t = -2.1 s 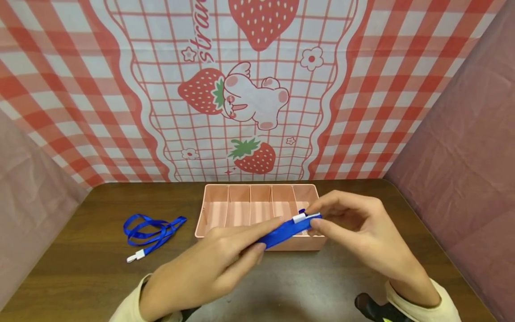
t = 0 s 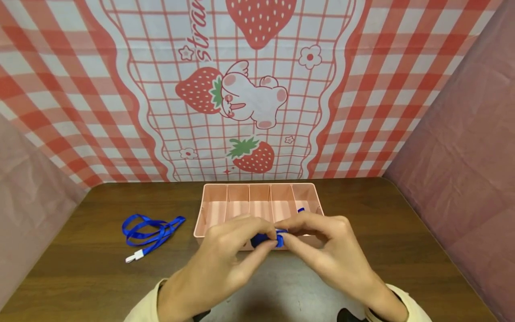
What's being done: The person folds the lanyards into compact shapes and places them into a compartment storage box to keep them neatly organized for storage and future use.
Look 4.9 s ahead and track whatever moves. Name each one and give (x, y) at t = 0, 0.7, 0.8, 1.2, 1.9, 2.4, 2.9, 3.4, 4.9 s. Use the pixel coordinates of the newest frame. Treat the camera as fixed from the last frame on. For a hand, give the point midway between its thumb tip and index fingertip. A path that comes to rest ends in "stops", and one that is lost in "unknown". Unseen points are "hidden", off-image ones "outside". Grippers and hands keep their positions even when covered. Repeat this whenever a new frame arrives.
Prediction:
blue lanyard with white clip: (269, 239) (263, 234) (264, 234) (277, 225) (279, 225) (280, 225) (277, 228) (275, 236) (257, 209)
left hand: (281, 240) (276, 233) (278, 232) (276, 222) (275, 225) (276, 226) (279, 232) (272, 239) (225, 253)
right hand: (284, 234) (282, 231) (282, 231) (295, 222) (296, 220) (296, 220) (292, 222) (290, 235) (267, 208)

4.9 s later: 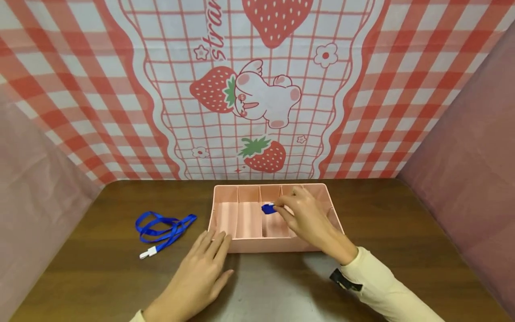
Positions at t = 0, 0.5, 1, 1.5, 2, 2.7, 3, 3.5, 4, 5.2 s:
blue lanyard with white clip: (270, 209) (260, 225) (263, 227) (276, 229) stops
blue lanyard with white clip: (164, 230) (164, 230) (164, 230) (166, 225) (164, 226) (189, 243) (218, 272) (228, 304) (230, 309) (282, 270)
left hand: (237, 253) (238, 256) (237, 255) (193, 224) (175, 242) (189, 235) (222, 265) (248, 268) (247, 275) (250, 258)
right hand: (280, 208) (275, 219) (277, 234) (276, 238) (279, 237) (269, 240) (246, 256) (241, 300) unknown

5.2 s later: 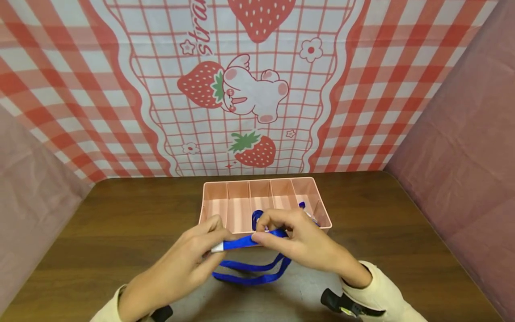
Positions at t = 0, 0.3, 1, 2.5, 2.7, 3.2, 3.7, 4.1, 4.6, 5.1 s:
blue lanyard with white clip: (267, 258) (279, 260) (268, 227) (286, 216) (284, 215) (280, 216) (281, 210) (285, 210) (286, 210) (272, 229)
left hand: (238, 249) (240, 255) (197, 226) (194, 218) (192, 215) (186, 212) (184, 210) (190, 217) (190, 217) (165, 249)
right hand: (262, 239) (263, 246) (287, 232) (383, 213) (386, 213) (393, 218) (396, 212) (396, 204) (395, 198) (386, 205)

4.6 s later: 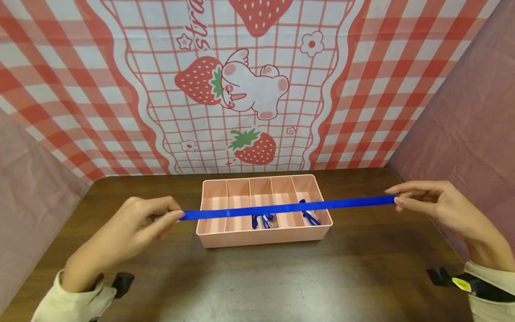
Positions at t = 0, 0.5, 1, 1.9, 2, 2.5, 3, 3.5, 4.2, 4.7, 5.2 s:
blue lanyard with white clip: (286, 208) (272, 228) (269, 234) (265, 255) (250, 270) (215, 292) (238, 254) (238, 236) (244, 217) (223, 201) (222, 197)
left hand: (188, 217) (162, 250) (166, 269) (185, 239) (196, 238) (225, 243) (212, 222) (197, 200) (176, 179) (149, 168) (135, 165)
right hand: (397, 196) (388, 203) (381, 205) (359, 221) (350, 220) (243, 261) (230, 245) (252, 251) (289, 244) (304, 236) (318, 231)

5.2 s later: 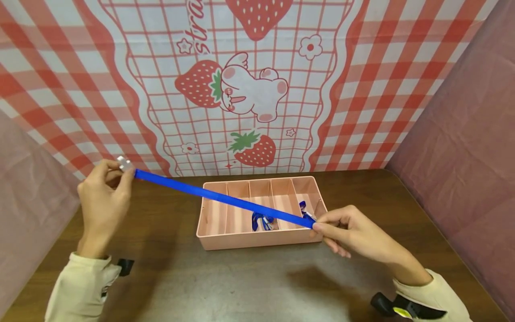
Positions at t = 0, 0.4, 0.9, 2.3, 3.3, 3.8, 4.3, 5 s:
blue lanyard with white clip: (222, 199) (215, 195) (208, 209) (257, 278) (273, 254) (259, 256) (258, 252) (252, 243)
left hand: (136, 168) (121, 162) (112, 161) (268, 228) (277, 233) (287, 239) (284, 236) (277, 237)
right hand: (317, 232) (324, 231) (326, 239) (287, 258) (285, 242) (289, 249) (286, 244) (289, 235)

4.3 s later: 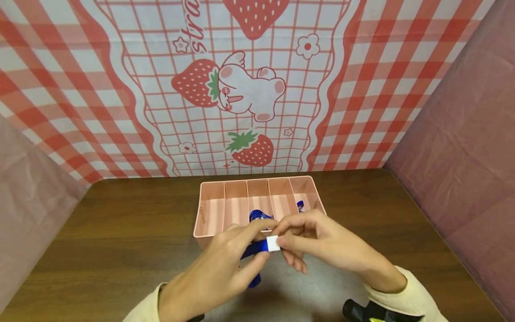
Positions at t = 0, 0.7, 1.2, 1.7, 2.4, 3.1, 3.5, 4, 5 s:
blue lanyard with white clip: (254, 252) (248, 243) (253, 239) (257, 239) (264, 238) (267, 232) (269, 228) (272, 226) (271, 255)
left hand: (281, 236) (273, 238) (268, 238) (262, 240) (256, 238) (249, 234) (242, 231) (233, 230) (234, 285)
right hand: (282, 244) (286, 235) (298, 233) (305, 232) (317, 229) (331, 221) (337, 216) (336, 212) (317, 225)

